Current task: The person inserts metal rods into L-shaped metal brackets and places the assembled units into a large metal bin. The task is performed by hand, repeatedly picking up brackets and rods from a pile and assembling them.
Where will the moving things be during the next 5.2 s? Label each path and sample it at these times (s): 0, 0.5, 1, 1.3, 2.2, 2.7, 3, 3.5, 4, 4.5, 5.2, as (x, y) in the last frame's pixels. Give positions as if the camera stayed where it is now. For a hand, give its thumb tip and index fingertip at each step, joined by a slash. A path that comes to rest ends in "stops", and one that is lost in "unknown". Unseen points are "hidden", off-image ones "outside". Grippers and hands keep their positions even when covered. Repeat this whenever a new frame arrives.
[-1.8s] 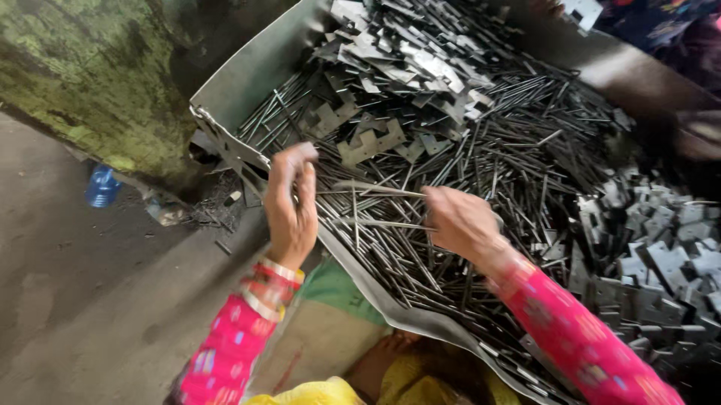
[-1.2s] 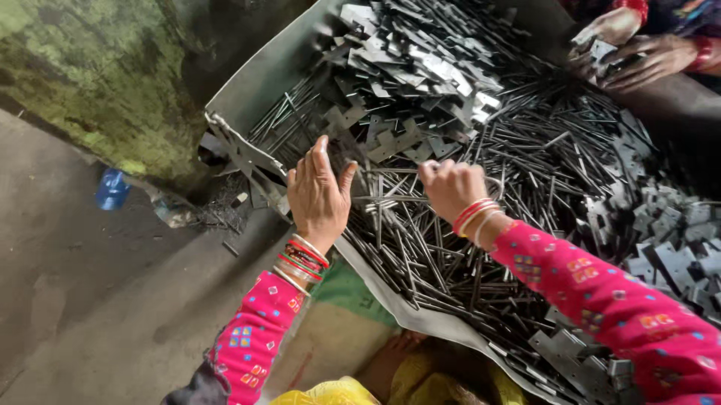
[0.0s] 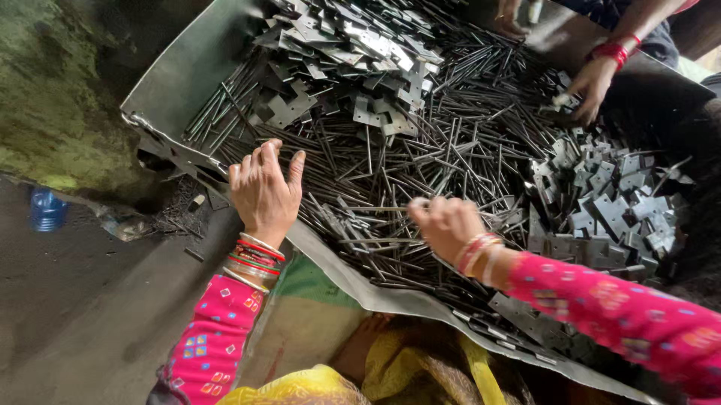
U-shaped wire rake: (406, 223) (640, 252) (507, 244) (604, 297) (466, 188) (616, 289) (417, 234) (497, 235) (583, 276) (555, 307) (560, 319)
left hand: (302, 154)/(277, 146) (305, 154)/(284, 153) (304, 155)/(285, 156) (305, 163)/(289, 165) (305, 173)/(291, 176) (302, 172)/(289, 176) (301, 169)/(289, 172) (305, 166)/(293, 170) (306, 167)/(294, 169) (405, 157)/(390, 150) (423, 161)/(412, 162)
right hand: (428, 210)/(427, 199) (654, 257)/(656, 234) (535, 247)/(532, 240) (630, 316)/(632, 281) (491, 206)/(497, 184) (646, 316)/(652, 274) (447, 236)/(441, 223) (528, 231)/(515, 210) (603, 299)/(618, 263) (564, 330)/(587, 317) (563, 335)/(590, 326)

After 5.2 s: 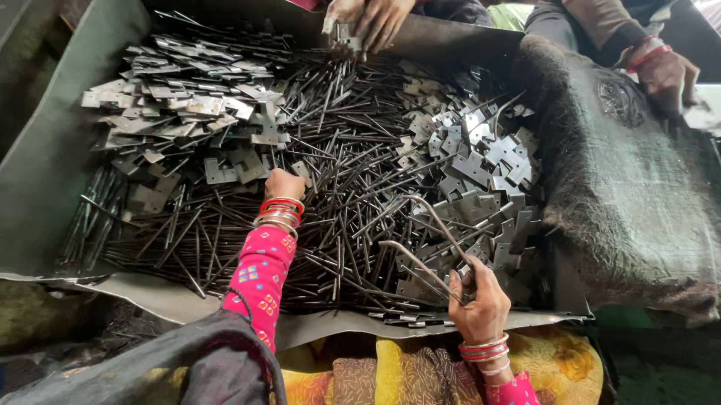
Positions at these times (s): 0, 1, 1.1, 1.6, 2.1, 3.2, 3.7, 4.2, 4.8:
U-shaped wire rake: (445, 259) (455, 242) (458, 238) (461, 234) (391, 199) (238, 194) (241, 106) (291, 182) (301, 151)
notched steel hinge plate: (301, 172) (366, 123) (368, 116) (374, 226) stops
left hand: (300, 180)/(294, 185) (352, 147)/(342, 146) (352, 139)/(343, 138) (359, 183)/(347, 173) (146, 230)/(126, 235) (119, 226)/(98, 239) (120, 230)/(100, 238) (129, 239)/(114, 244) (134, 240)/(123, 245)
right hand: (454, 270)/(467, 252) (455, 267)/(472, 248) (456, 267)/(474, 248) (458, 263)/(477, 248) (399, 241)/(410, 202) (272, 196)/(241, 164) (244, 102)/(261, 114) (327, 201)/(309, 169) (333, 169)/(326, 143)

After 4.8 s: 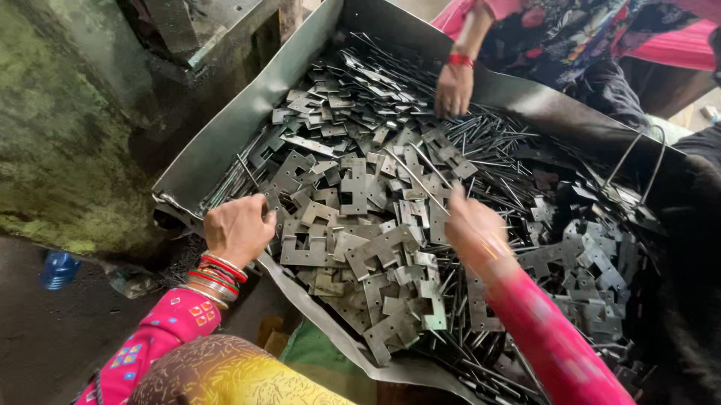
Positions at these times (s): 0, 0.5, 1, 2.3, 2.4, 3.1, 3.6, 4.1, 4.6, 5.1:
U-shaped wire rake: (434, 186) (465, 231) (471, 284) (425, 304) (411, 307) (348, 272) stops
notched steel hinge plate: (482, 301) (482, 301) (482, 301) (482, 301) (482, 301) (482, 301) (499, 278) (524, 349) stops
notched steel hinge plate: hidden hidden hidden hidden hidden hidden hidden (476, 309) (502, 335) (491, 277)
notched steel hinge plate: hidden hidden hidden hidden hidden (566, 383) (561, 377) (604, 379) (566, 373) (609, 386)
left hand: (273, 211)/(262, 211) (273, 212)/(262, 212) (273, 209)/(264, 210) (366, 214)/(350, 200) (365, 205)/(350, 191) (472, 284)/(450, 274) (520, 273)/(507, 267) (459, 290)/(451, 283) (465, 310)/(485, 311) (491, 251)/(495, 257)
right hand: (461, 217)/(463, 189) (495, 267)/(496, 227) (512, 330)/(506, 284) (435, 353)/(465, 320) (424, 348)/(456, 312) (566, 375)/(579, 367) (537, 386)/(560, 372) (628, 386)/(628, 381) (543, 365)/(560, 366) (608, 364)/(617, 369)

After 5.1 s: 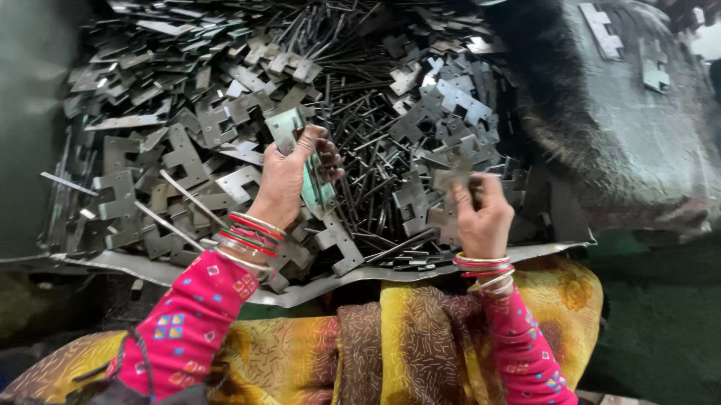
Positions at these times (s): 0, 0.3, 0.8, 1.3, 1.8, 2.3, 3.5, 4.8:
notched steel hinge plate: (412, 206) (412, 206) (412, 206) (412, 206) (412, 206) (400, 206) (406, 203) (358, 228)
notched steel hinge plate: (302, 163) (341, 210) (347, 213) (619, 97) (624, 109) (624, 109) (624, 109) hidden
notched steel hinge plate: (453, 200) (386, 186) (364, 214) (639, 96) (634, 112) (634, 112) (634, 112) hidden
notched steel hinge plate: (338, 242) (338, 242) (338, 242) (338, 242) (376, 192) (335, 185) (356, 205) (343, 227)
left hand: (316, 138)/(325, 142) (338, 177)/(358, 184) (350, 178)/(366, 189) (335, 255)/(313, 240) (354, 216)/(343, 216) (340, 205)/(331, 187) (362, 192)/(372, 197) (325, 179)/(354, 192)
right hand: (455, 183)/(466, 183) (383, 177)/(390, 172) (367, 229)/(360, 217) (631, 108)/(644, 98) (534, 152)/(540, 152) (408, 213)/(412, 204) (394, 190)/(394, 185) (364, 234)/(352, 228)

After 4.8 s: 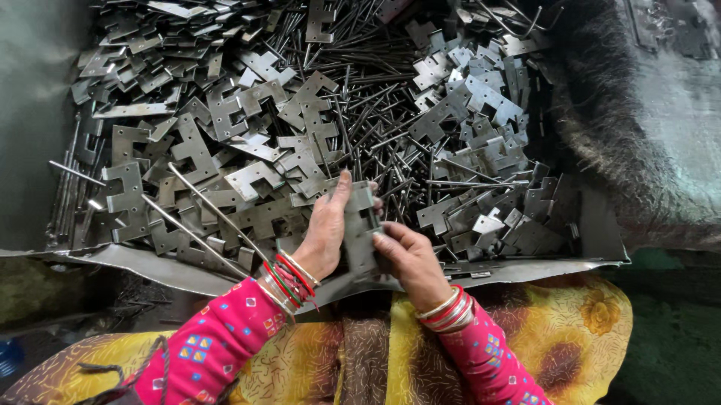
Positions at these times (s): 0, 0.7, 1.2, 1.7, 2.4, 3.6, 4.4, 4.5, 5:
notched steel hinge plate: (374, 231) outside (714, 123) (714, 123) hidden hidden hidden hidden hidden
notched steel hinge plate: (358, 231) (700, 104) (703, 121) (703, 121) hidden hidden hidden hidden hidden
notched steel hinge plate: (304, 163) (306, 161) (320, 167) (273, 108) (330, 168) (366, 214) (673, 140) (709, 131) (709, 131)
notched steel hinge plate: (439, 214) (439, 214) (439, 214) (439, 214) (402, 190) (384, 222) (687, 143) outside hidden
notched steel hinge plate: hidden hidden hidden hidden hidden (303, 172) (306, 169) (309, 177) (215, 85)
left hand: (342, 174)/(372, 189) (311, 164)/(285, 147) (326, 169)/(308, 154) (279, 137)/(289, 104) (327, 190)/(309, 182) (371, 184)/(388, 187) (308, 155)/(288, 139) (311, 157)/(293, 145) (232, 107)/(247, 66)
right hand: (379, 235)/(367, 227) (698, 124)/(701, 128) (490, 151)/(514, 150) (483, 161)/(497, 161) (411, 206)/(429, 191) (380, 231)/(375, 211) unknown

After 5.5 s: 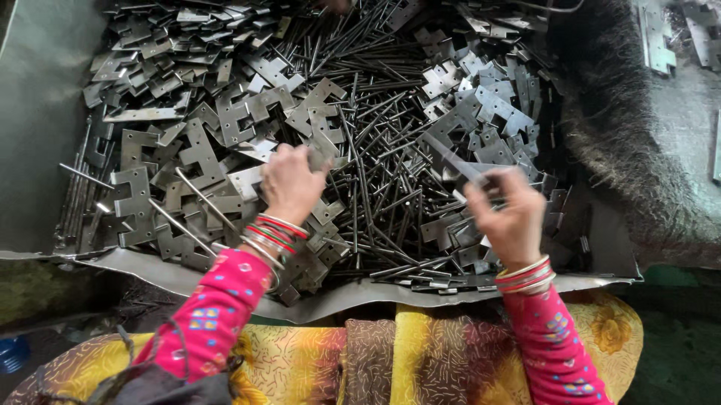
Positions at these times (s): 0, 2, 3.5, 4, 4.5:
notched steel hinge plate: (321, 149) hidden (716, 149) (716, 149) hidden
notched steel hinge plate: (462, 166) hidden outside outside hidden
notched steel hinge plate: hidden (308, 175) (399, 180) (369, 201) (393, 211)
notched steel hinge plate: hidden (486, 149) (471, 166) (438, 167) (409, 212)
left hand: (330, 161)/(308, 159) (315, 185)/(314, 171) (410, 191)/(402, 192) (367, 161)/(382, 175) (394, 165)/(410, 174)

